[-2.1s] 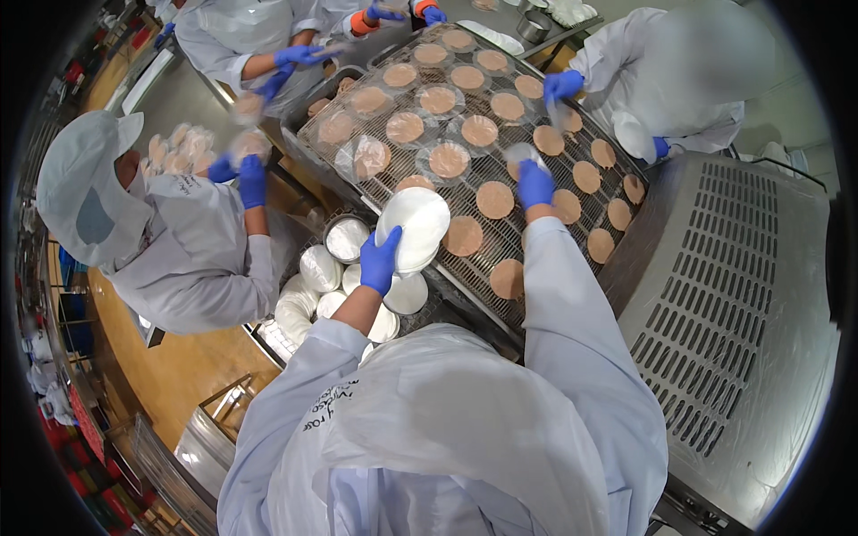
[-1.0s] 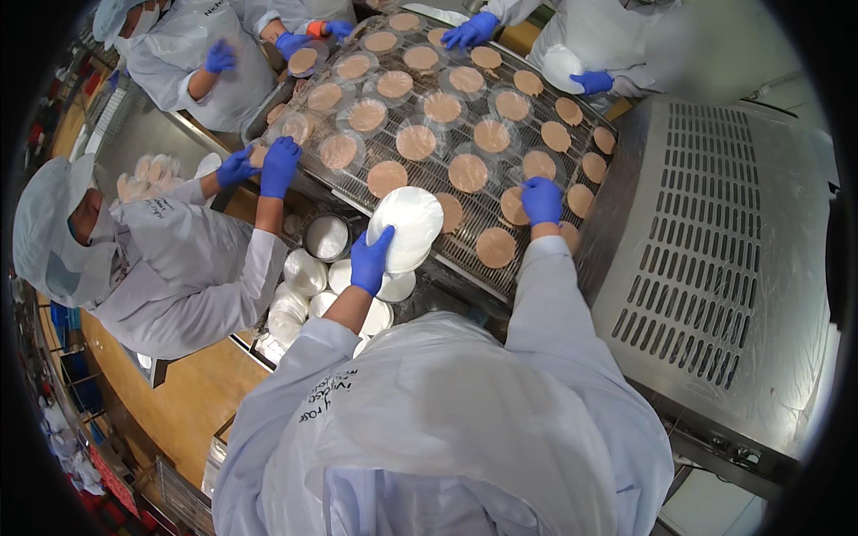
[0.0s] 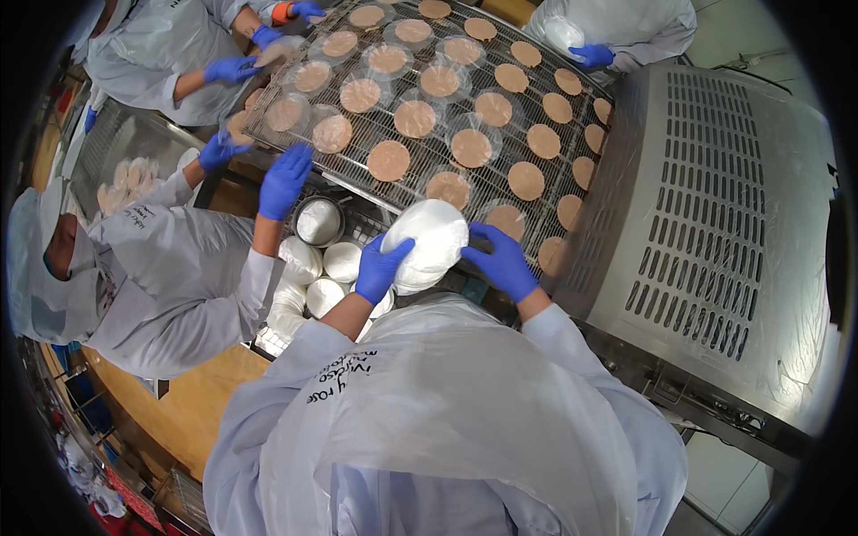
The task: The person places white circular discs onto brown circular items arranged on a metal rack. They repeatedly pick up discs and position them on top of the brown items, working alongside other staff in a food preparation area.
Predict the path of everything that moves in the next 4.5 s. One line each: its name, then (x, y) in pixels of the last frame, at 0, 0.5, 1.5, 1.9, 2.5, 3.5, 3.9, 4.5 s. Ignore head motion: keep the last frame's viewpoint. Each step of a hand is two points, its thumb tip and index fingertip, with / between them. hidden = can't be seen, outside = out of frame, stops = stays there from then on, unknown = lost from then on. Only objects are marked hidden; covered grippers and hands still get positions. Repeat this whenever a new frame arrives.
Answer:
stack of white discs: (425, 244) (447, 223) (450, 223) (449, 219) (447, 226) (430, 227) (435, 232) (456, 257)
translucent round sheet: hidden hidden hidden hidden (538, 177) (480, 137) stops
translucent round sheet: hidden hidden hidden hidden hidden (573, 149) (391, 48) (391, 48)
translucent round sheet: hidden hidden hidden hidden hidden hidden (547, 179) (417, 107)
left hand: (412, 242)/(406, 234) (432, 231)/(422, 223) (437, 226)/(427, 219) (436, 223)/(427, 219) (435, 234)/(423, 228) (424, 230)/(414, 224) (429, 236)/(419, 230) (446, 257)/(439, 249)
right hand: (473, 248)/(475, 229) (554, 128)/(554, 119) (485, 178)/(480, 178) (482, 172)/(482, 164) (489, 177)/(486, 165) (548, 161)/(545, 160) (558, 184)/(555, 176) (485, 231)/(483, 228)

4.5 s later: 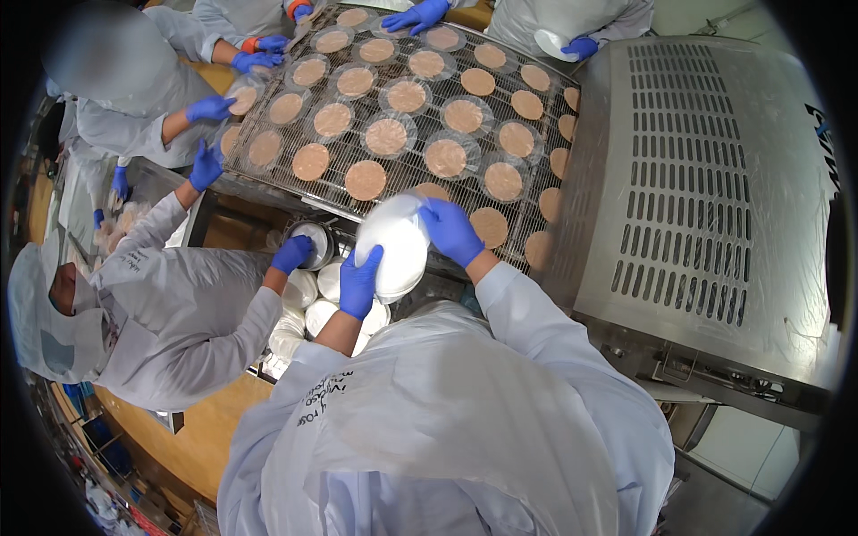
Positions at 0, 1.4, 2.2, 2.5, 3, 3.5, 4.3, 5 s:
stack of white discs: (393, 248) (314, 251) (335, 221) (322, 228) (383, 235) (364, 221) (387, 205) (418, 237)
translucent round sheet: hidden (467, 114) (418, 84) stops
translucent round sheet: hidden hidden (373, 169) (419, 184) (358, 170) stops
translucent round sheet: hidden hidden hidden hidden (479, 96) (403, 78) stops
left hand: (380, 247)/(377, 241) (298, 255)/(300, 249) (320, 223)/(321, 219) (307, 233)/(311, 229) (370, 225)/(368, 222) (355, 214)/(355, 212) (372, 203)/(372, 198) (404, 234)/(402, 230)
right hand: (418, 217)/(419, 215) (484, 104)/(481, 105) (391, 157)/(388, 148) (414, 212)/(402, 195) (485, 100)/(485, 98) (479, 131)/(476, 126) (414, 173)/(417, 153) (439, 215)/(439, 203)

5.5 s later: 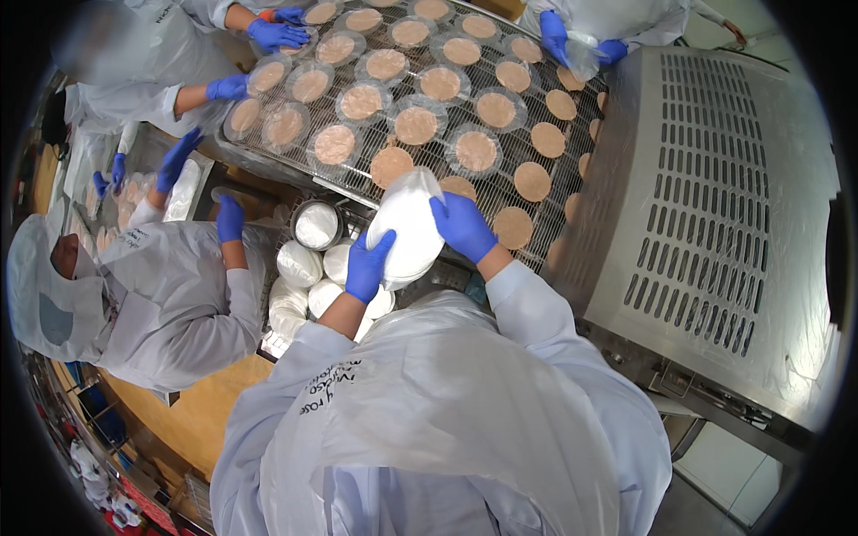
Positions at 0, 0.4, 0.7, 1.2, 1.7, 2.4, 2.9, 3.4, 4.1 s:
stack of white discs: (406, 228) (348, 237) (345, 227) (370, 205) (360, 192) (380, 186) (373, 196) (375, 203) (380, 224)
translucent round sheet: hidden (367, 173) (224, 88) (224, 88) (224, 88) (224, 88) (224, 88) (224, 88) hidden
translucent round sheet: hidden hidden (383, 167) (279, 104) (279, 104) (279, 104) (279, 104) (279, 104) hidden
translucent round sheet: hidden hidden hidden (414, 95) (303, 51) stops
translucent round sheet: hidden hidden hidden hidden (467, 75) (409, 40) stops
translucent round sheet: hidden hidden hidden hidden hidden (349, 63) (330, 55) stops
translucent round sheet: hidden hidden hidden hidden hidden hidden (476, 138) (451, 126) (451, 126)
translucent round sheet: hidden hidden hidden hidden hidden hidden hidden (457, 50) (278, 34)
left hand: (391, 233)/(388, 226) (335, 229)/(344, 218) (336, 225)/(341, 215) (352, 202)/(352, 198) (345, 183)/(346, 181) (364, 180)/(363, 179) (359, 192)/(357, 191) (361, 197)/(361, 194) (364, 221)/(364, 218)
right hand: (430, 207)/(434, 200) (415, 200)/(413, 192) (443, 200)/(440, 196) (446, 127)/(445, 119) (486, 92)/(484, 89) (449, 117)/(448, 111) (487, 138)/(485, 137) (471, 91)/(467, 79) (443, 169)/(439, 158)

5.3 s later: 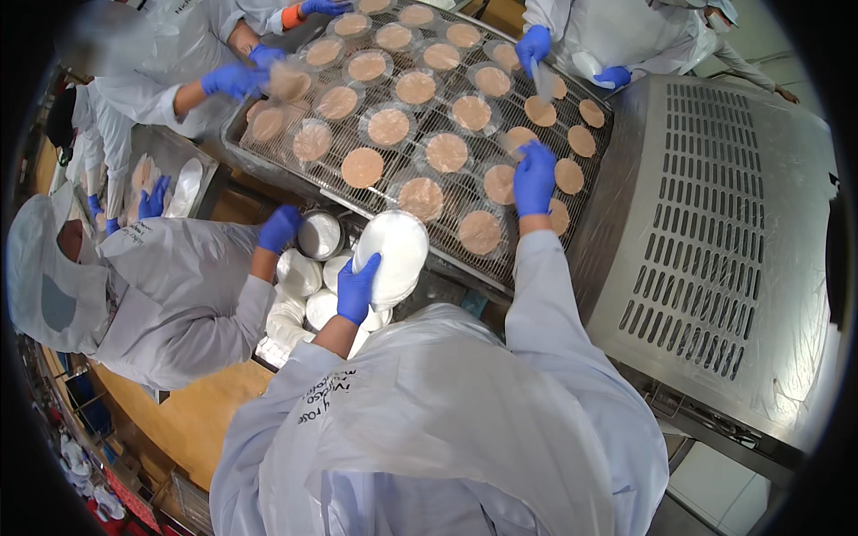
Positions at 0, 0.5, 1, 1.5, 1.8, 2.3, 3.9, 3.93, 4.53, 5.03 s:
stack of white discs: (391, 257) (413, 230) (409, 218) (412, 227) (412, 232) (412, 246) (434, 227) (435, 229) (428, 231) (442, 244)
translucent round sheet: (519, 143) (429, 52) (429, 52) (429, 52) (429, 52) (429, 52) hidden hidden hidden hidden
translucent round sheet: hidden (438, 146) (468, 114) (454, 107) (454, 107) (454, 107) (454, 107) (454, 107) hidden hidden
translucent round sheet: hidden hidden hidden (492, 110) (473, 84) (473, 84) (473, 84) (473, 84) hidden hidden
translucent round sheet: hidden hidden hidden hidden hidden hidden (552, 134) (570, 130) (526, 113) (526, 113)
left hand: (379, 254)/(377, 251) (399, 226)/(394, 221) (395, 214)/(393, 211) (401, 223)/(397, 219) (401, 226)/(398, 224) (397, 243)/(395, 239) (424, 229)/(420, 225) (424, 229)/(420, 226) (418, 229)/(415, 226) (429, 242)/(426, 237)
right hand: (516, 165)/(512, 153) (465, 177)/(462, 170) (500, 168)/(494, 159) (498, 130)/(498, 122) (490, 193)/(495, 184) (489, 203)/(486, 189) (549, 149)/(548, 147) (559, 145)/(559, 141) (556, 160)/(555, 162) (480, 220)/(481, 211)

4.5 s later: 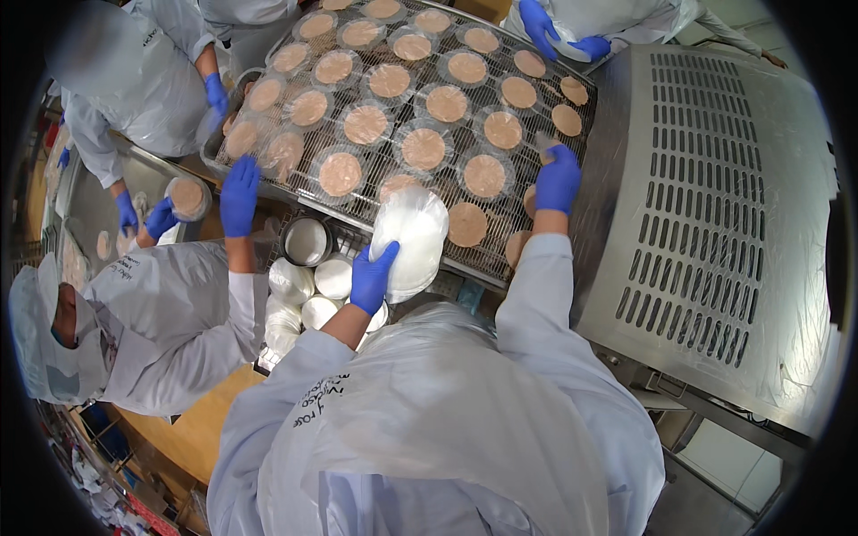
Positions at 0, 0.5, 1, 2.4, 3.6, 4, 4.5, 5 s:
stack of white discs: (409, 243) (424, 255) (425, 276) (412, 254) (409, 241) (409, 245) (408, 263) (428, 254)
translucent round sheet: hidden hidden hidden (537, 138) (420, 68) stops
translucent round sheet: hidden hidden hidden hidden hidden hidden (470, 194) (395, 178)
left hand: (397, 243)/(395, 238) (410, 256)/(407, 249) (412, 273)/(409, 267) (401, 257)/(396, 252) (395, 235)/(392, 230) (401, 239)/(398, 233) (399, 254)/(397, 248) (416, 249)/(415, 241)
right hand: (542, 154)/(541, 154) (463, 227)/(464, 216) (456, 243)/(455, 235) (518, 145)/(516, 132) (530, 140)/(529, 129) (505, 164)/(506, 158) (489, 197)/(482, 184) (470, 249)/(473, 229)

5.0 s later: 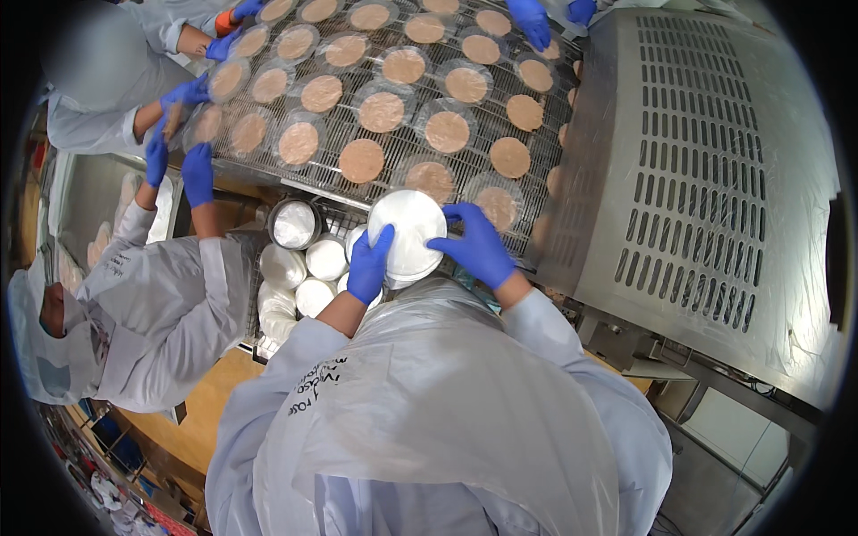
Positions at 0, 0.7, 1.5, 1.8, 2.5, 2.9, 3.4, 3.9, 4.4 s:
stack of white discs: (406, 234) (404, 209) (413, 211) (416, 212) (402, 209) (416, 214) (383, 239) (384, 235) (398, 228)
translucent round sheet: hidden hidden (441, 171) (541, 115) (449, 85) (449, 85) (449, 85) (449, 85) hidden
translucent round sheet: hidden hidden hidden hidden hidden hidden (455, 197) (418, 177) (418, 177)
left hand: (392, 230)/(393, 223) (391, 211)/(388, 206) unknown
right hand: (448, 227)/(451, 207) (431, 168)/(435, 152) (444, 159)/(443, 157) (518, 111)/(517, 101) (451, 106)/(448, 94) (450, 192)/(450, 184) (469, 212)/(459, 199) (482, 168)/(477, 148) (500, 120)/(498, 108)

